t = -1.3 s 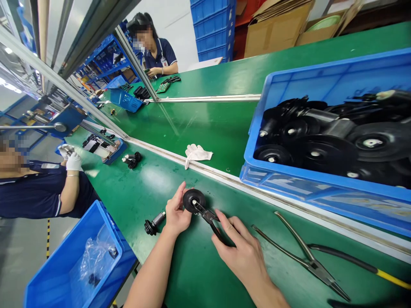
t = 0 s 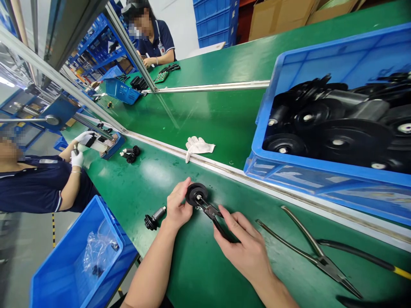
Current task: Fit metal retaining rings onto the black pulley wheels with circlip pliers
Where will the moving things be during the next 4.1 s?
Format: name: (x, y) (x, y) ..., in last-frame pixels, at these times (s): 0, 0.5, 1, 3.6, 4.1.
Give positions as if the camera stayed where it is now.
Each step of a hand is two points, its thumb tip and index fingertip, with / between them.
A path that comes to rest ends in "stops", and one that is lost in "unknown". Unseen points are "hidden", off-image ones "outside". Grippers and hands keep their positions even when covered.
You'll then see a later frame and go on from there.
black-handled circlip pliers: (211, 212) (209, 210) (211, 210) hidden (249, 199)
left hand: (193, 195)/(189, 180) (193, 195)/(191, 179) (195, 195)/(184, 176) (269, 228)/(245, 186) (194, 215)/(190, 196)

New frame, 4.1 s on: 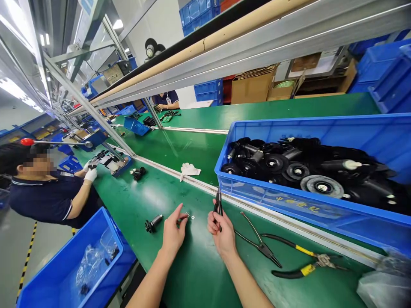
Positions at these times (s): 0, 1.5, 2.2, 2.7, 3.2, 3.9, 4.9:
black-handled circlip pliers: (219, 204) (203, 209) (183, 225) (182, 226) (181, 229) (192, 212) (198, 209)
black pulley wheel: (152, 225) (152, 225) hidden hidden hidden (150, 226) (182, 199)
small metal retaining ring: (187, 215) (183, 209) (171, 217) (171, 218) (169, 224) (184, 204) (189, 198)
left hand: (185, 219)/(183, 204) (183, 211)/(183, 202) (172, 216)/(166, 196) (171, 217)/(166, 196) (170, 221)/(166, 196) (158, 232)/(139, 213) (179, 204)/(168, 189)
right hand: (213, 212)/(214, 200) (199, 224)/(203, 205) (191, 236)/(187, 218) (191, 236)/(186, 217) (193, 234)/(185, 218) (196, 226)/(196, 208) (202, 223)/(204, 206)

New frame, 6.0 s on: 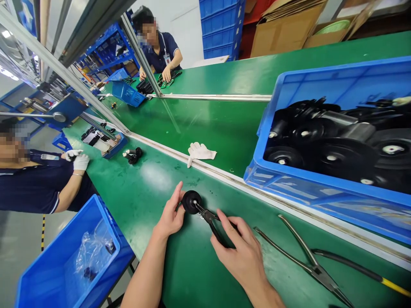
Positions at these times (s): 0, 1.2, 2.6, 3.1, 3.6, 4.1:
left hand: (186, 204)/(179, 182) (184, 203)/(181, 185) (188, 203)/(182, 193) (191, 204)/(183, 189) (190, 205)/(186, 190) (191, 207)/(181, 189)

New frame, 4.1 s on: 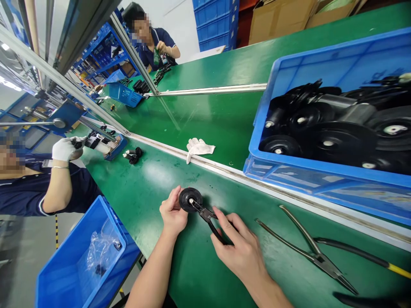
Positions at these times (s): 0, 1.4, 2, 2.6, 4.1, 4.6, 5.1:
black-handled circlip pliers: (205, 214) (204, 212) (208, 212) (208, 212) (245, 208) (245, 202) (245, 196)
right hand: (221, 228)/(213, 208) (219, 229)/(212, 209) (222, 225)/(217, 208) (221, 227)/(216, 208) (230, 221)/(237, 200) unknown

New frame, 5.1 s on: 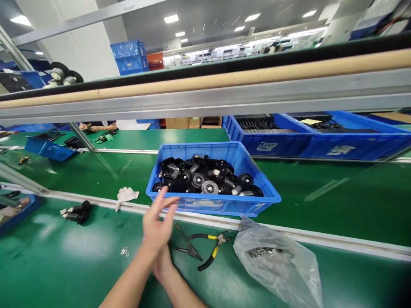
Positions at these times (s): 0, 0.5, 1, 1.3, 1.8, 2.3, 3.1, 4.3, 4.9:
black-handled circlip pliers: (154, 223) (154, 218) (153, 218) (152, 219) (142, 228) (143, 235) (140, 240) (140, 238) (137, 235)
small metal retaining ring: hidden (123, 250) hidden hidden hidden (123, 231) (128, 236) (132, 231) (127, 230)
left hand: (175, 206)/(165, 187) (112, 254)/(112, 237) (126, 254)/(132, 236) (126, 260)/(133, 242) (122, 226)/(115, 215) (119, 228)/(115, 221) (123, 231)/(119, 225) (113, 230)/(111, 224) (86, 205)/(82, 200)

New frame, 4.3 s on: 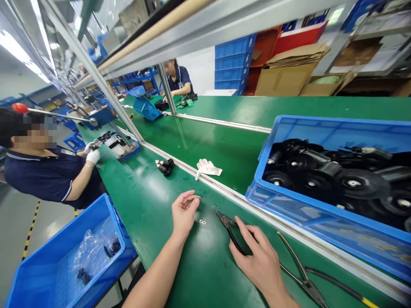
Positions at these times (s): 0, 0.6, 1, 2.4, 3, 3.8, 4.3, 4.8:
black pulley wheel: (168, 164) (168, 163) (166, 169) (203, 204) (207, 207) stops
black pulley wheel: (164, 169) (166, 170) (163, 179) (179, 179) stops
small metal retaining ring: (215, 208) (209, 204) (210, 203) (214, 205) (210, 208) (208, 209) stops
left hand: (199, 198)/(195, 191) (170, 162)/(168, 157) (165, 172)/(167, 161) (205, 208)/(191, 187) (205, 210)/(198, 190) (202, 209)/(199, 192) (201, 209)/(205, 197) (203, 208)/(198, 193)

